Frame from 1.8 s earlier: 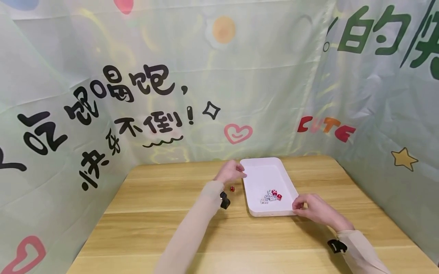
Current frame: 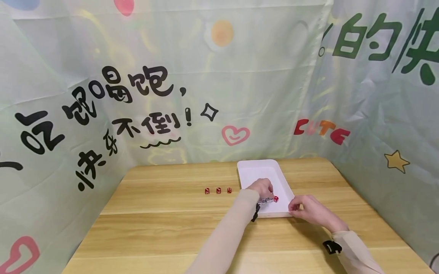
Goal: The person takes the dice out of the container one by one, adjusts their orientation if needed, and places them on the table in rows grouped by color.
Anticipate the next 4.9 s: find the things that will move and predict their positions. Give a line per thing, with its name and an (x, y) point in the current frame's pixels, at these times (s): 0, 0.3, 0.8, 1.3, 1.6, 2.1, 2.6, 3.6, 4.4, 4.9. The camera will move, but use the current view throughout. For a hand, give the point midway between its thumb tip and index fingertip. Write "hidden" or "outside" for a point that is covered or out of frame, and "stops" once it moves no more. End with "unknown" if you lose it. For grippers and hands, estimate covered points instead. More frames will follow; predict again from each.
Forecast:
red die: hidden hidden hidden hidden hidden hidden (245, 177) (207, 177) (195, 190) (195, 190)
left hand: (277, 199) (277, 198) (276, 199) (274, 194) (273, 188) (266, 180) (252, 180) (213, 180) (199, 193) (199, 194)

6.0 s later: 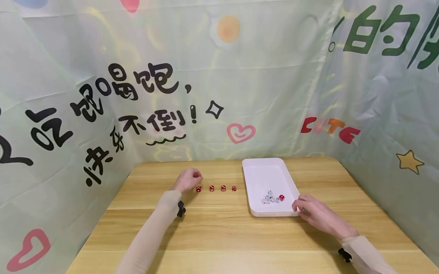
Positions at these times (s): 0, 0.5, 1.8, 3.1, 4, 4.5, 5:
red die: (281, 197) (281, 197) (281, 197) (281, 197) (275, 188) (271, 184) (256, 178)
left hand: (206, 179) (220, 173) (277, 188) (284, 203) (286, 202) (279, 191) (266, 184)
right hand: (302, 214) (300, 203) (303, 196) stops

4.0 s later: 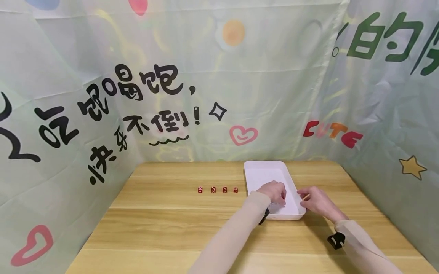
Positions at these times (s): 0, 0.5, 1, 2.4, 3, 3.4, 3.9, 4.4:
red die: (276, 191) (273, 186) (258, 180) (194, 181) (188, 188) stops
left hand: (287, 205) (281, 194) (268, 186) (199, 185) (192, 192) (191, 193) (191, 193) (195, 183)

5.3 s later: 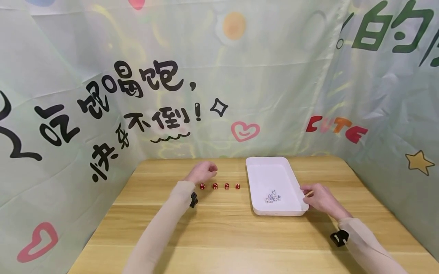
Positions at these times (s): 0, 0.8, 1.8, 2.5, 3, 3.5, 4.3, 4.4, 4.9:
small white die: (274, 192) (274, 192) (274, 192) (274, 192) (270, 191) (264, 183) (253, 176) (250, 176) (240, 188)
left hand: (220, 172) (255, 175) (276, 191) (274, 194) (273, 194) (270, 185) (259, 178) (256, 178) (245, 192)

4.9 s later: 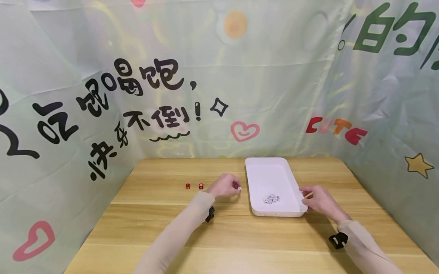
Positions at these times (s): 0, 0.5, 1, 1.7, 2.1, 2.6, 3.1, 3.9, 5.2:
small white die: (265, 201) (265, 201) (265, 201) (265, 201) (265, 201) (265, 201) (265, 201) hidden (244, 186)
left hand: (244, 192) (243, 199) (245, 199) (248, 195) (254, 185) (268, 189) (271, 196) (270, 205) (250, 189)

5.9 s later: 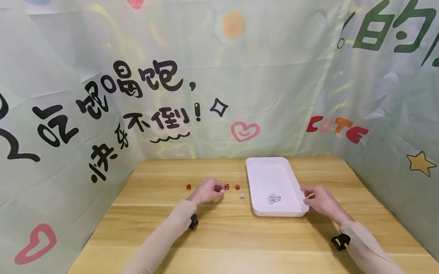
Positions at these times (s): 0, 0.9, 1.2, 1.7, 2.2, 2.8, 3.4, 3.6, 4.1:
small white die: (222, 191) (232, 195) (231, 195) (232, 196) (232, 196) (232, 196) (232, 196) (232, 196) hidden
left hand: (227, 194) (236, 199) (235, 199) (237, 200) (236, 200) (239, 193) (254, 187) (260, 187) (271, 193)

